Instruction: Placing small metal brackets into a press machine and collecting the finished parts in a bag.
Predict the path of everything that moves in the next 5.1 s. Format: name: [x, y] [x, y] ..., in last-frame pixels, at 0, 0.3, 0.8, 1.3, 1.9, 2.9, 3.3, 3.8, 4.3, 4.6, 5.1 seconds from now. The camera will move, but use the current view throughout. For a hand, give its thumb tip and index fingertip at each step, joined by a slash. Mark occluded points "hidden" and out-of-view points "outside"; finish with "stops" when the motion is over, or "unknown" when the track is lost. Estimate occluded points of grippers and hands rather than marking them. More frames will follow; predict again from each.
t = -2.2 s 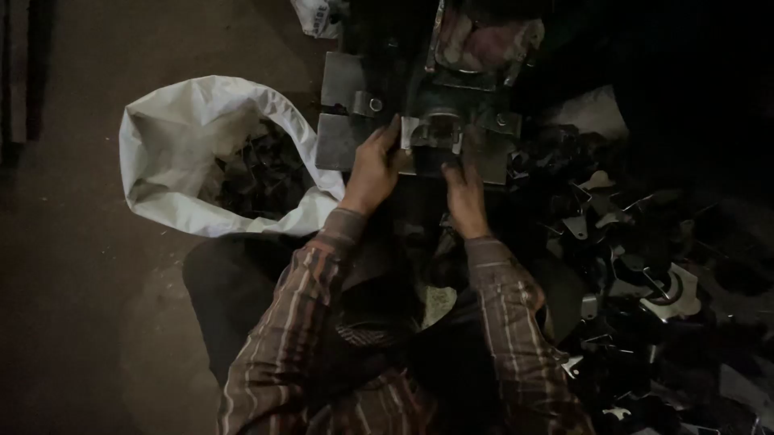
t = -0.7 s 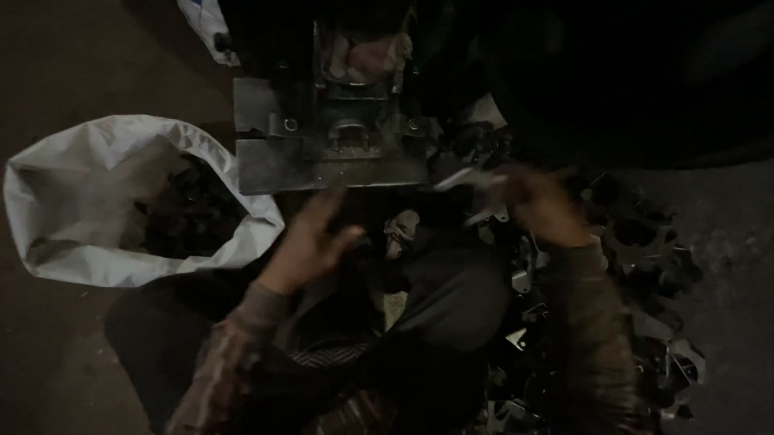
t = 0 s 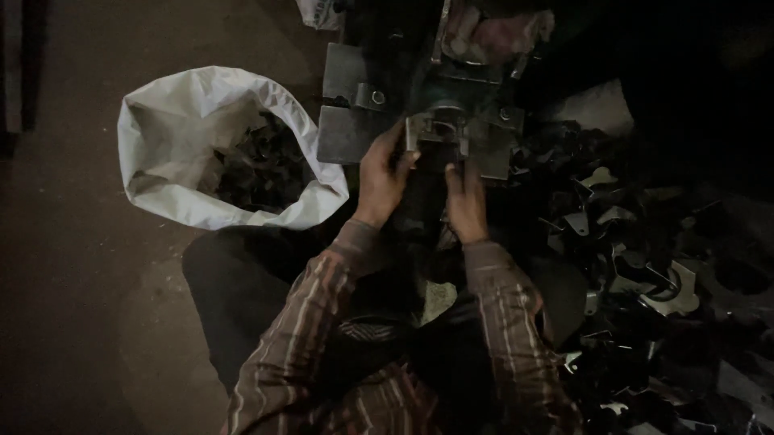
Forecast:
small metal bracket: [435, 128] [429, 129] [267, 165] hidden hidden hidden hidden hidden hidden hidden hidden
small metal bracket: hidden hidden hidden hidden [458, 165] [429, 132] [268, 170] hidden hidden hidden hidden
small metal bracket: hidden hidden hidden hidden hidden hidden hidden [611, 180] [622, 213] [593, 220] [663, 264]
left hand: [416, 151]/[402, 117] [409, 146]/[393, 108] [244, 149]/[234, 135] [330, 189]/[327, 169] [440, 214]/[461, 175] [405, 142]/[401, 116] [260, 165]/[245, 140] [308, 193]/[303, 171] [326, 203]/[322, 184] [328, 207]/[324, 188] [338, 219]/[336, 200]
right hand: [450, 165]/[466, 152] [444, 163]/[459, 142] [594, 152]/[598, 142] [657, 181]/[662, 169] [473, 173]/[467, 175] [446, 168]/[462, 152] [619, 191]/[628, 186] [616, 180]/[624, 188] [606, 208]/[615, 200] [584, 228]/[588, 216] [654, 263]/[653, 257]

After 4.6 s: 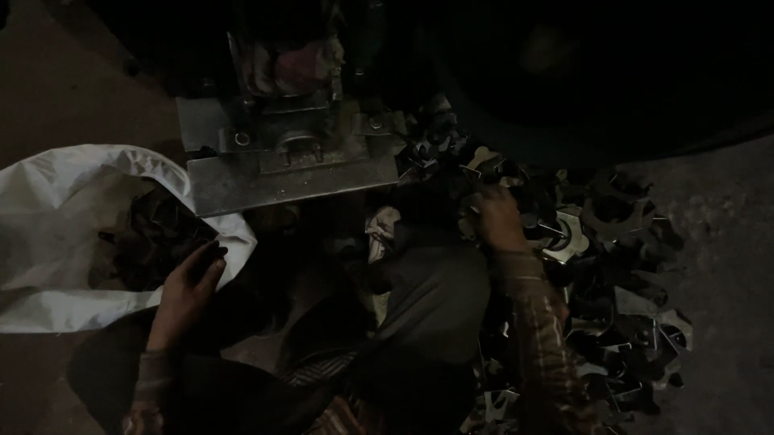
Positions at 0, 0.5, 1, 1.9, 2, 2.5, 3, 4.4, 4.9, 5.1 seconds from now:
small metal bracket: [478, 201] [542, 223] [591, 263] [334, 232] [305, 243] [292, 262] [279, 278] [205, 199] [210, 190] [210, 190]
small metal bracket: [568, 237] [568, 237] [597, 273] [349, 239] [323, 249] [310, 270] [301, 266] [317, 230] [308, 154] [311, 154]
left hand: [221, 262]/[215, 243] [242, 269]/[237, 250] [253, 269]/[249, 248] [313, 241]/[316, 219] [289, 250]/[282, 228] [300, 275]/[291, 238] [269, 278]/[259, 246] [243, 224]/[231, 214] [282, 191]/[272, 166] [297, 181]/[271, 158]
right hand: [473, 209]/[473, 197] [533, 224]/[532, 219] [612, 246]/[604, 242] [374, 229]/[360, 229] [353, 245]/[344, 255] [334, 252]/[331, 263] [321, 262]/[314, 269] [351, 238]/[339, 242] [354, 171]/[353, 156] [355, 177]/[351, 160]

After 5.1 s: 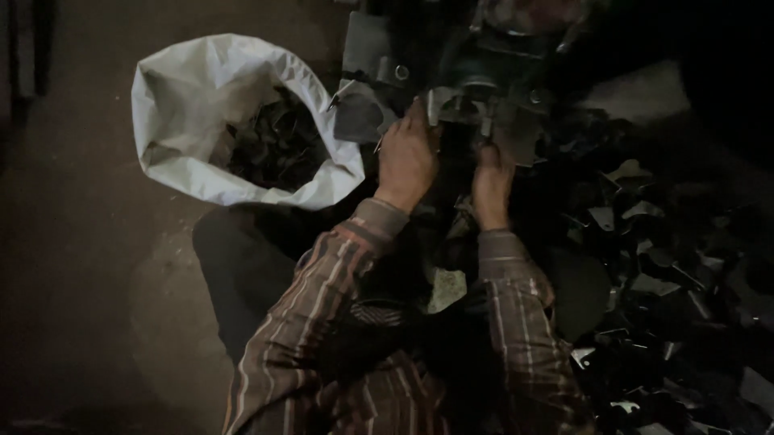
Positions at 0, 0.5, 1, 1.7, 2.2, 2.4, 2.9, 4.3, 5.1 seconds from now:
small metal bracket: [359, 112] [359, 112] hidden hidden hidden hidden hidden [444, 160] [472, 100]
small metal bracket: [458, 106] [464, 111] [239, 126] hidden hidden hidden hidden hidden hidden
left hand: [433, 130]/[417, 99] [435, 128]/[421, 93] [221, 139]/[215, 130] [260, 159]/[260, 157] [301, 217]/[302, 219] [293, 203]/[294, 204] [292, 181]/[294, 184] [404, 198]/[384, 163] [442, 125]/[436, 85]
right hand: [488, 144]/[487, 127] [481, 143]/[495, 120] [414, 164]/[420, 151] [452, 213]/[449, 193] [353, 135]/[350, 120] [346, 132]/[344, 123] [341, 139]/[343, 130] [477, 166]/[479, 163] [478, 147]/[500, 124]

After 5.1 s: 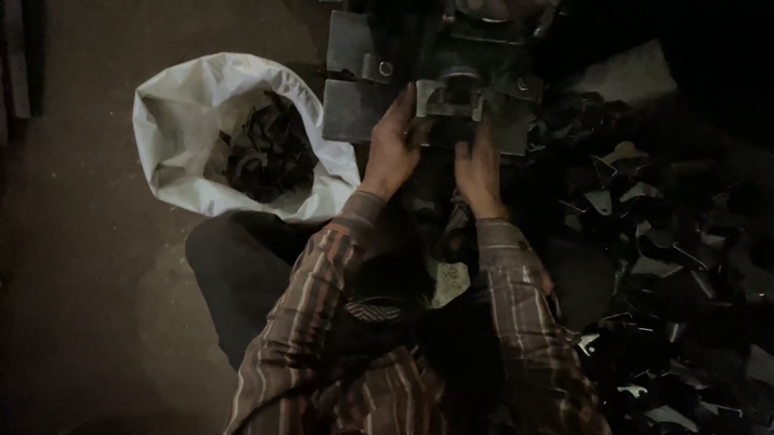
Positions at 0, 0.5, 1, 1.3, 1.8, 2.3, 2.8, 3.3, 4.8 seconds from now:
small metal bracket: hidden hidden hidden hidden hidden [653, 255] [715, 262] [448, 137] hidden
left hand: [422, 124]/[412, 83] [424, 119]/[413, 81] [289, 148]/[299, 134] [245, 144]/[222, 117] [359, 213]/[351, 185] [402, 240]/[399, 218] [393, 242]/[391, 219] [426, 177]/[415, 128] [346, 202]/[345, 176]
right hand: [464, 142]/[485, 116] [474, 139]/[495, 108] [454, 202]/[449, 174] [482, 223]/[480, 195] [603, 333]/[603, 321] [648, 257]/[655, 248] [700, 276]/[701, 268] [479, 145]/[484, 133] [657, 276]/[664, 266]

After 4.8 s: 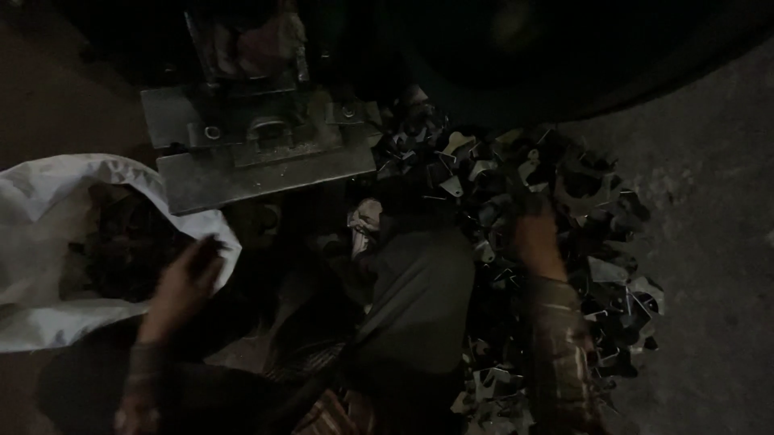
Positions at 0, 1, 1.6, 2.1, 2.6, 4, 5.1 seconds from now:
small metal bracket: [527, 199] [278, 148] [251, 148] hidden hidden hidden hidden
small metal bracket: hidden hidden hidden hidden hidden [483, 163] [273, 144]
left hand: [222, 262]/[214, 237] [256, 173]/[237, 144] [223, 170]/[224, 167] [141, 241]/[125, 214] [226, 254]/[223, 227] [271, 255]/[252, 207] [256, 175]/[220, 134]
right hand: [520, 223]/[521, 214] [299, 170]/[319, 138] [295, 193]/[301, 170] [569, 172]/[568, 160] [515, 195]/[522, 207] [479, 217]/[472, 216] [304, 180]/[317, 149]

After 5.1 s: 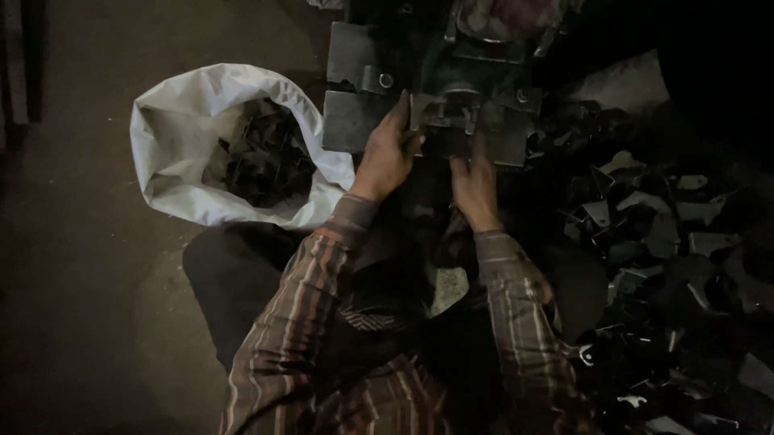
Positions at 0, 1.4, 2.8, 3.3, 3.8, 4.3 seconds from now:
small metal bracket: hidden [755, 281] [444, 111] [298, 161] hidden hidden
small metal bracket: hidden hidden hidden [688, 244] [552, 187] [444, 115]
left hand: [419, 137]/[406, 87] [399, 218]/[403, 202] [414, 124]/[411, 110] [316, 166]/[307, 127] [475, 245]/[479, 183] [419, 140]/[408, 99]
right hand: [455, 156]/[477, 129] [755, 295]/[755, 279] [458, 166]/[480, 143] [671, 250]/[672, 272] [617, 228]/[607, 204] [462, 152]/[461, 144]

